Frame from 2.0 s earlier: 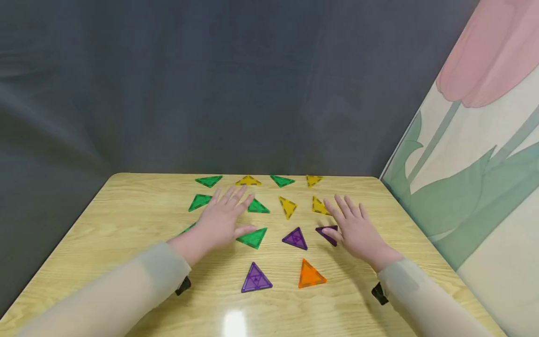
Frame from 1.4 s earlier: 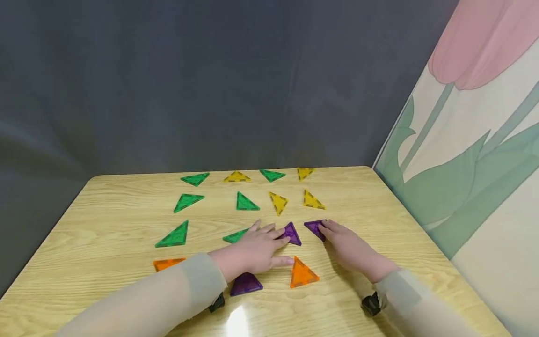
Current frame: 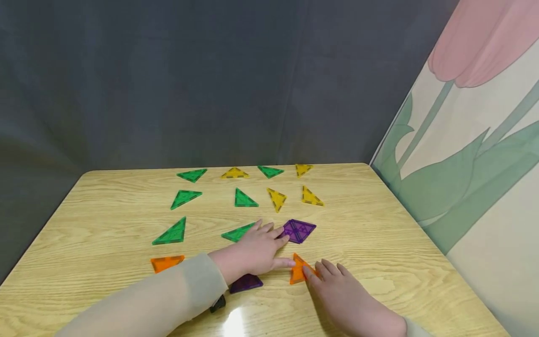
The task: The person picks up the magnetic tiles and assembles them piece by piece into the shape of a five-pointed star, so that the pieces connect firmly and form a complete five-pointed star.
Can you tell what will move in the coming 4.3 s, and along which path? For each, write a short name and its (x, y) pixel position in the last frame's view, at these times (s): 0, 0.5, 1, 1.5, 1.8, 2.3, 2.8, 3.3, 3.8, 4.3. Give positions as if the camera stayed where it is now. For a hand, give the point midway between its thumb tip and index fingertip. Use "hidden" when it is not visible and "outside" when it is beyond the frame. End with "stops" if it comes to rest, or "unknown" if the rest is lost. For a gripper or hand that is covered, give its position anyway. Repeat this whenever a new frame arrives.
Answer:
purple triangle tile: (246, 283) (246, 283) (246, 283) (246, 283) (248, 277) (278, 273) (287, 254) stops
orange triangle tile: (300, 270) (315, 252) (313, 236) stops
orange triangle tile: (166, 264) (166, 264) (166, 264) (166, 264) (166, 264) (166, 264) (166, 264) (166, 264) (167, 268) (218, 291)
right hand: (320, 282) (323, 264) (319, 246) (320, 244) (323, 246) (324, 247) (323, 247) (323, 247) (324, 247) (322, 243)

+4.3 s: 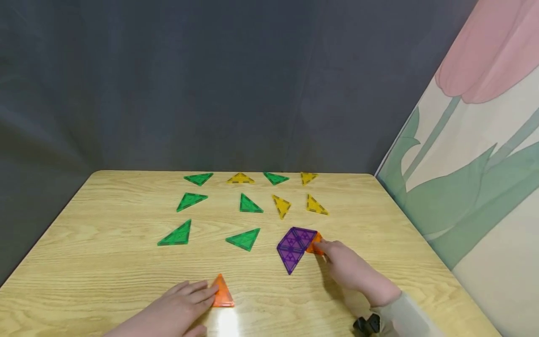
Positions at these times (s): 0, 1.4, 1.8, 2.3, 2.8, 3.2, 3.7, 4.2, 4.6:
orange triangle tile: (221, 295) (328, 268) (325, 266) (323, 266) (327, 254) stops
green triangle tile: (245, 239) (245, 239) (245, 239) (245, 239) (243, 240) (237, 241) (236, 241) (233, 238) (217, 236)
left hand: (223, 314) (320, 269) (317, 265) (241, 263) (177, 236) (187, 240) (192, 241) (182, 243) (183, 247)
right hand: (326, 251) (321, 236) (321, 237) (317, 239) (255, 252) (247, 255) (243, 254) (236, 247) (227, 248)

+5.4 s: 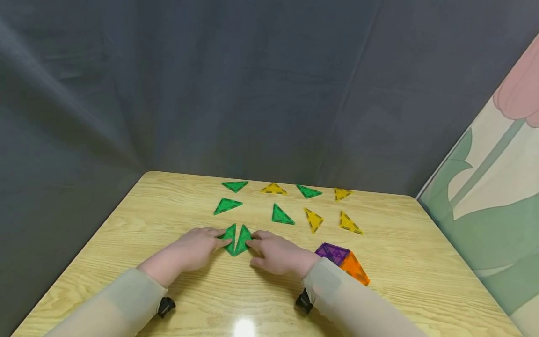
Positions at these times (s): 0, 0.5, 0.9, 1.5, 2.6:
green triangle tile: (227, 205) (227, 205) (228, 204) (240, 204) (240, 208)
green triangle tile: (280, 216) (280, 216) (278, 213) (260, 216) (247, 213)
left hand: (229, 243) (228, 231) (227, 208) (241, 211) (242, 215)
right hand: (253, 251) (256, 246) (282, 225) (268, 226) (261, 216)

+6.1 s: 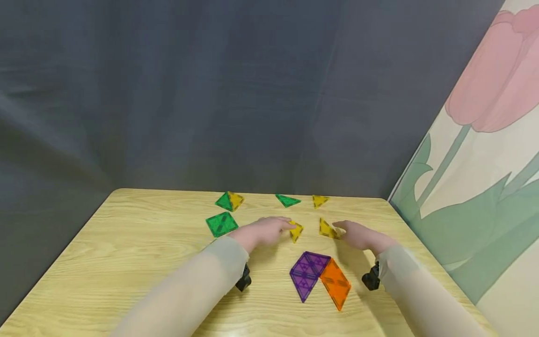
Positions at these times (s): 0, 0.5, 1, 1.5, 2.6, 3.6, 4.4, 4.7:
yellow triangle tile: (319, 200) (319, 200) (319, 200) (319, 200) (319, 200) (319, 199) (307, 207) (300, 203)
yellow triangle tile: hidden (316, 239) (318, 241) (323, 238) (301, 232) stops

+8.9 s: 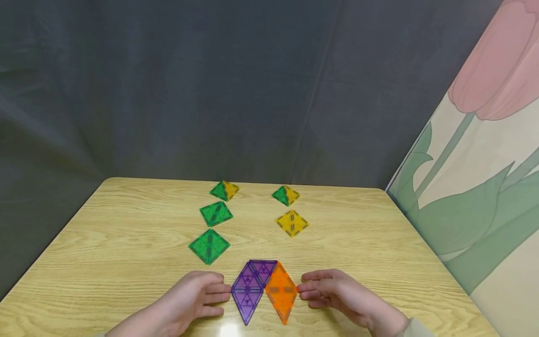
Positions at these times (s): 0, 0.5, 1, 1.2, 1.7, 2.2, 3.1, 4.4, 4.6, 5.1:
orange triangle tile: (283, 302) (283, 302) (283, 302) (283, 302) (280, 304) (281, 306) (282, 306) (277, 303) (273, 298) (273, 296)
left hand: (228, 279) (229, 277) (227, 279) (227, 279) (232, 282) (240, 282) stops
right hand: (312, 282) (312, 280) (311, 279) (310, 279) (304, 282) (295, 285) stops

